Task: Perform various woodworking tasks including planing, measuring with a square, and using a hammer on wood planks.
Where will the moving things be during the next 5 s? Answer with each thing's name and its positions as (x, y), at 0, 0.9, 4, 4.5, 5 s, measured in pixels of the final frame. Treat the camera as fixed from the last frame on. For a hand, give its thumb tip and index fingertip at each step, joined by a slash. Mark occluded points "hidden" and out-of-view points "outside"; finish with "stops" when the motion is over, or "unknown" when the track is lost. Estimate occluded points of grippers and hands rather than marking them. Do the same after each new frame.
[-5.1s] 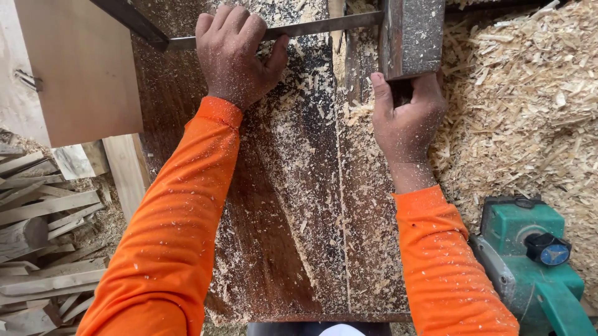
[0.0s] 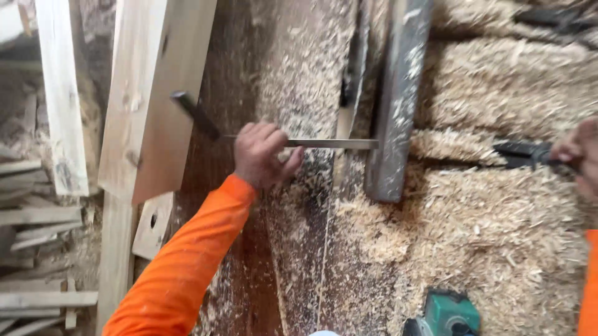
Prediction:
metal try square with black handle: (266, 142) outside (283, 3) (288, 2) outside
black clamp screw with loop handle: hidden (568, 152) (573, 166) stops
black clamp screw with loop handle: (572, 21) (572, 21) hidden hidden outside
left hand: (298, 137)/(280, 141) (308, 1)/outside (313, 13)/(301, 10) (318, 5)/(303, 2) outside

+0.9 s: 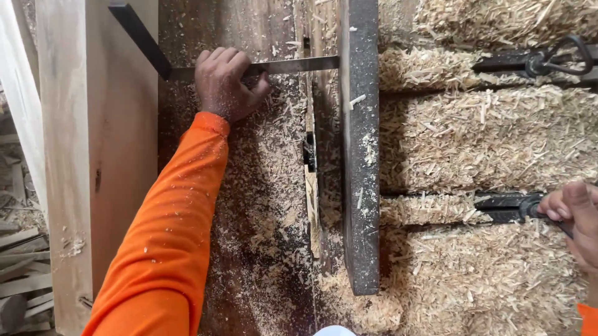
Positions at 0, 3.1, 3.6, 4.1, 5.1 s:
metal try square with black handle: (224, 71) (234, 79) (238, 79) (230, 70) (260, 45)
black clamp screw with loop handle: (551, 213) (558, 230) (558, 230) (558, 230) (526, 225)
black clamp screw with loop handle: (561, 58) hidden hidden (569, 65) (542, 92)
left hand: (259, 72)/(245, 69) (267, 81)/(253, 82) (269, 75)/(252, 77) (261, 69)/(247, 71) (292, 131)/(281, 134)

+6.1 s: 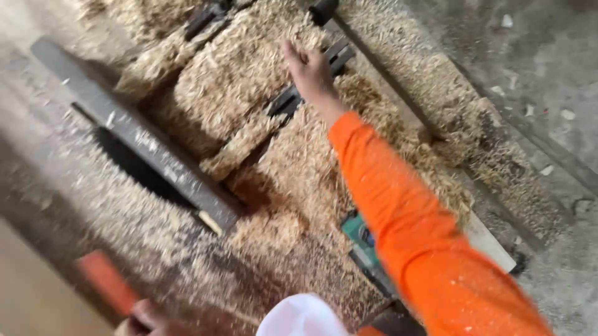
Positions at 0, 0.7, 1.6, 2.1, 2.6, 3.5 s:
metal try square with black handle: (126, 301) outside outside outside outside (494, 206)
left hand: (166, 313)/(167, 320) outside outside outside (289, 335)/outside (370, 298)/(339, 292)
right hand: (286, 46)/(297, 75) (390, 146)/(408, 114) (311, 192)/(306, 151) (411, 208)/(422, 178) (405, 310)/(403, 265) (494, 287)/(494, 248)

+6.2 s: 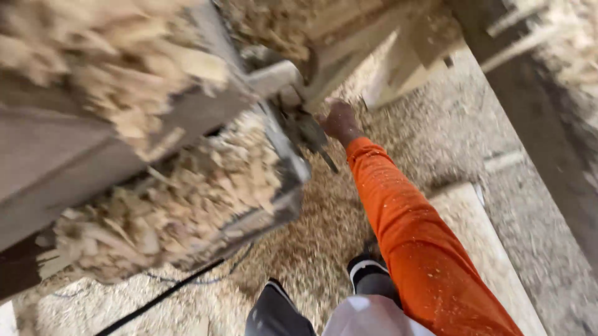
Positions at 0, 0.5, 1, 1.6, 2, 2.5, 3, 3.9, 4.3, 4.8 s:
right hand: (316, 116)/(325, 103) (318, 132)/(318, 126) (315, 139)/(307, 126) outside unknown

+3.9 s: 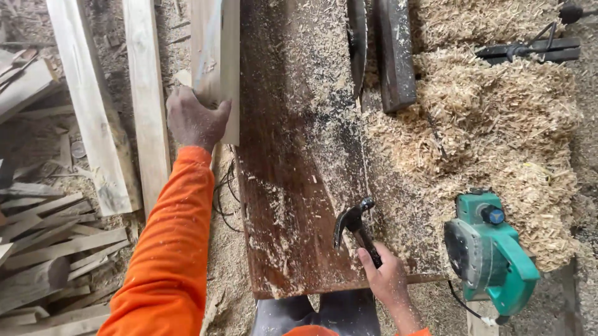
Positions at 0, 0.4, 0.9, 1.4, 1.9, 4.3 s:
metal try square with black handle: (207, 75) (184, 44) (297, 108) (305, 92) (303, 91) (272, 106)
black claw hammer: (362, 235) (361, 151) (402, 190) (400, 187) (358, 160) (358, 160)
black clamp screw with loop handle: (536, 42) (536, 42) hidden hidden hidden (527, 65)
left hand: (228, 100)/(198, 102) (208, 60)/(186, 71) (304, 110)/(286, 115) (309, 96)/(290, 97) (311, 95)/(293, 97) (273, 109)/(261, 121)
right hand: (362, 249)/(366, 247) (364, 168)/(363, 166) (390, 198)/(396, 190) (393, 197)/(401, 189) (392, 196)/(401, 191) (551, 26)/(534, 42)

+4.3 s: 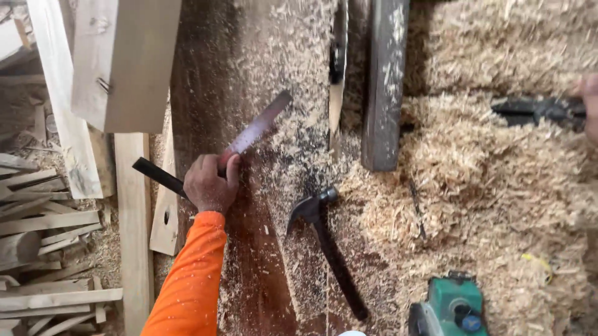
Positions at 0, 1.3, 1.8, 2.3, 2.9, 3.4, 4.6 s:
metal try square with black handle: (224, 159) outside outside (231, 121) (333, 103) (358, 103) (378, 93)
long dark saw fence bar: (385, 75) (385, 75) (385, 75) (385, 75) (385, 75) (385, 75) (397, 97)
black clamp screw with loop handle: (570, 110) (551, 126) hidden hidden hidden hidden hidden
left hand: (233, 153)/(219, 164) outside outside (258, 139)/(254, 134) (325, 139)/(336, 130) (342, 114)/(354, 101) (340, 109)/(357, 96)
right hand: outside/(585, 89) (575, 107)/(584, 120) unknown

